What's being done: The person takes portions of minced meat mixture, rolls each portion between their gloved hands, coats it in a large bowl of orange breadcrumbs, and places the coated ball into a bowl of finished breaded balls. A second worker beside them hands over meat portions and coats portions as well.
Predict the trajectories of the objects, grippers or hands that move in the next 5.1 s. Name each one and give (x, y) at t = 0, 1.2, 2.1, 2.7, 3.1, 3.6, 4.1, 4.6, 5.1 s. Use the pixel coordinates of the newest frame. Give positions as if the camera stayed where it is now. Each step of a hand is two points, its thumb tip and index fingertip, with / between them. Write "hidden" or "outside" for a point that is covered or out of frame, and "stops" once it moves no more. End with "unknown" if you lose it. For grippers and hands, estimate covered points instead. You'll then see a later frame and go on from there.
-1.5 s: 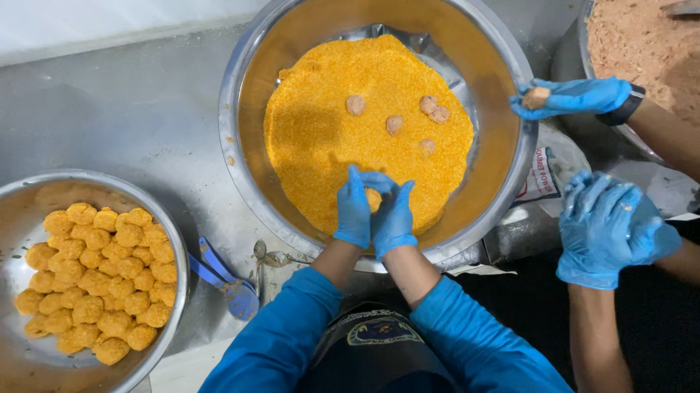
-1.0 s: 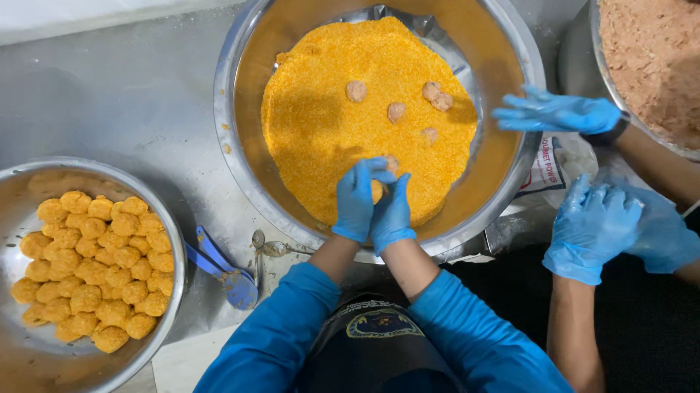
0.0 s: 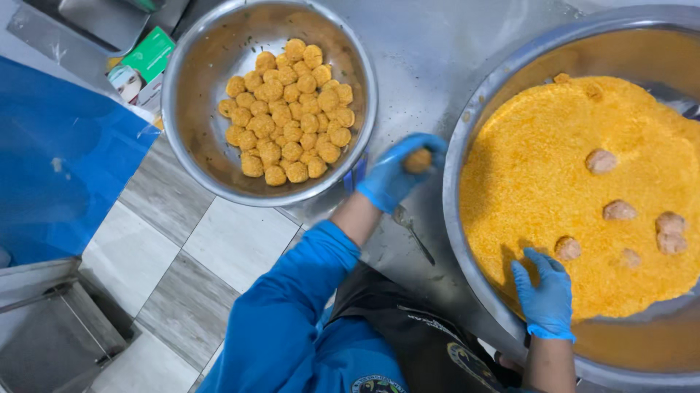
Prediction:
meat ball: (568, 248) (568, 248) hidden hidden hidden (541, 239) (551, 245) (559, 259) (558, 260)
left hand: (422, 140)/(434, 142) (523, 248)/(520, 237) (577, 223)/(562, 214) (569, 211)/(569, 226) (543, 202)/(558, 221) (537, 202)/(561, 222) (556, 211)/(569, 219) (579, 233)/(579, 247) (574, 221)/(577, 245)
right hand: (516, 264)/(529, 250) (537, 260)/(524, 261) (559, 226)/(590, 226) (587, 252)/(566, 229) (575, 238)/(559, 230) (569, 229)/(545, 233) (584, 240)/(551, 233) (587, 257)/(567, 236) (587, 268)/(567, 245)

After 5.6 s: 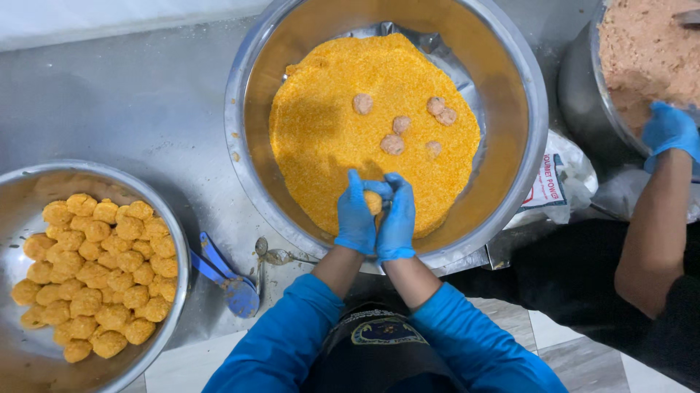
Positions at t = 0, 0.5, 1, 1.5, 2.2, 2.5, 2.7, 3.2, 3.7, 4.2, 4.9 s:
meat ball: (372, 202) (373, 199) (321, 200) hidden hidden hidden hidden hidden hidden hidden hidden
crumb-dusted meat ball: (434, 148) (434, 148) (434, 148) (434, 148) (434, 148) (434, 148) (434, 148) (403, 167) (372, 185) (357, 192) (354, 193)
left hand: (355, 176)/(379, 186) (355, 177)/(381, 181) (312, 181)/(323, 164) (58, 288)/(68, 282) (245, 197)/(250, 186) (387, 196)/(369, 182) (398, 173)/(397, 166) (363, 192)/(346, 184) (352, 180)/(373, 178) (347, 168)/(360, 173) (340, 170)/(345, 174)
right hand: (405, 184)/(389, 176) (383, 197)/(378, 189) (419, 177)/(408, 181) (391, 180)/(383, 183) (380, 185)/(408, 172) (387, 180)/(394, 186) (418, 163)/(403, 162) (397, 154)/(422, 123) (360, 193)/(365, 177) (364, 201)/(381, 177) (351, 223)/(354, 179)

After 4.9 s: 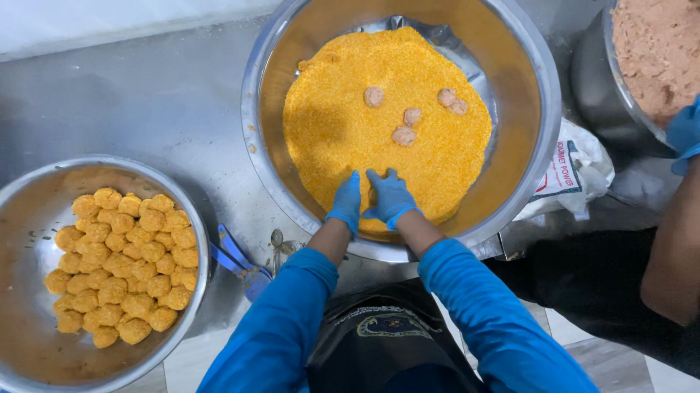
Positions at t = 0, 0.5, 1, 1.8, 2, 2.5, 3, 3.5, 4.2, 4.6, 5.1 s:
crumb-dusted meat ball: (372, 186) (370, 187) hidden hidden hidden (380, 186) (386, 182) (394, 183) (389, 183) (381, 189) (312, 177)
left hand: (358, 164)/(362, 168) (353, 164)/(368, 164) (349, 168)/(369, 165) (380, 168)/(384, 160) (360, 163)/(379, 162) (367, 162)/(381, 158) (364, 165)/(379, 154) (369, 164)/(387, 155) (374, 160)/(396, 163) (365, 162)/(389, 161) (301, 155)/(317, 156)
right hand: (369, 216)/(371, 173) (388, 177)/(393, 158) (381, 171)/(381, 163) (401, 169)/(382, 165) (377, 168)/(373, 170) (389, 159)/(380, 174) (403, 157)/(386, 169) (416, 159)/(398, 168) (394, 181)/(391, 175) (387, 174)/(383, 182) (416, 160)/(408, 165)

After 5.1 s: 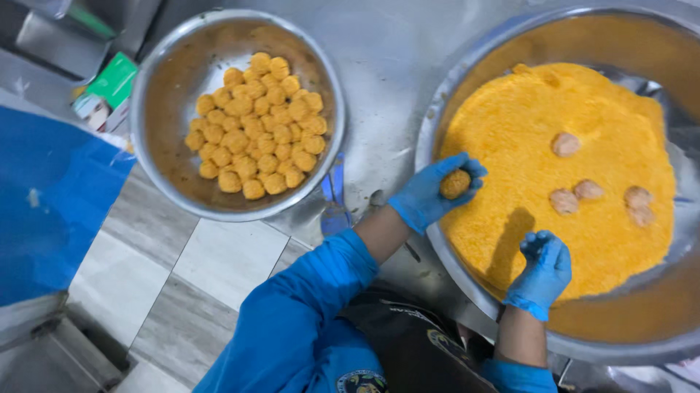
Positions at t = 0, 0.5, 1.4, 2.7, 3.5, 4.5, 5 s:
meat ball: (563, 201) (563, 201) (563, 201) (503, 209) (505, 225) hidden hidden
left hand: (460, 157)/(472, 168) (271, 104)/(273, 106) (527, 206)/(529, 192) (488, 200)/(488, 203) (498, 203)/(520, 217) (504, 201)/(532, 216) (499, 194)/(531, 212)
right hand: (555, 240)/(543, 237) (502, 230)/(495, 230) (567, 224)/(558, 205) (492, 214)/(503, 199) (527, 232)/(524, 221) (521, 221)/(515, 218) (540, 219)/(528, 219)

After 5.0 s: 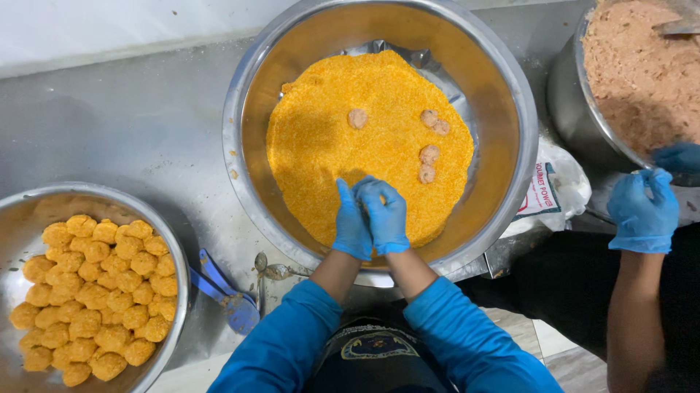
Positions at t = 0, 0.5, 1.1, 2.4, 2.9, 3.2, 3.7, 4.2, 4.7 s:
meat ball: hidden (378, 196) (369, 212) hidden hidden (383, 209) (375, 209) (221, 230) (79, 318)
left hand: (340, 184)/(371, 179) (347, 180)/(373, 178) (351, 182)/(378, 181) (378, 184)/(381, 169) (377, 181)/(383, 164) (377, 182)/(393, 186) (356, 192)/(374, 192) (206, 222)/(212, 210) (54, 303)/(58, 304)
right hand: (372, 183)/(368, 188) (373, 184)/(372, 176) (374, 204)/(371, 200) (411, 187)/(381, 183) (417, 183)/(391, 182) (404, 199)/(392, 190) (427, 188)/(402, 184) (386, 195)/(381, 195) (380, 199)/(373, 200)

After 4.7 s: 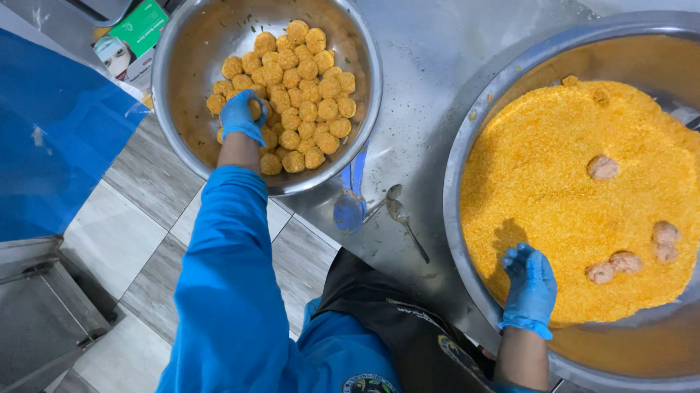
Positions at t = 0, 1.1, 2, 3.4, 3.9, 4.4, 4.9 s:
meat ball: (600, 273) (600, 273) hidden (489, 238) (494, 239) (499, 241) (505, 242)
left hand: (251, 83)/(251, 86) (260, 81)/(250, 88) (522, 281)/(529, 264) (502, 202)/(514, 223) (517, 220)/(543, 241) (528, 248)/(535, 247) (519, 220)/(533, 236)
right hand: (535, 254)/(525, 248) (516, 250)/(504, 248) (619, 296)/(601, 276) (512, 257)/(530, 252) (525, 245)/(532, 246) (555, 272)/(538, 250) (552, 257)/(546, 245)

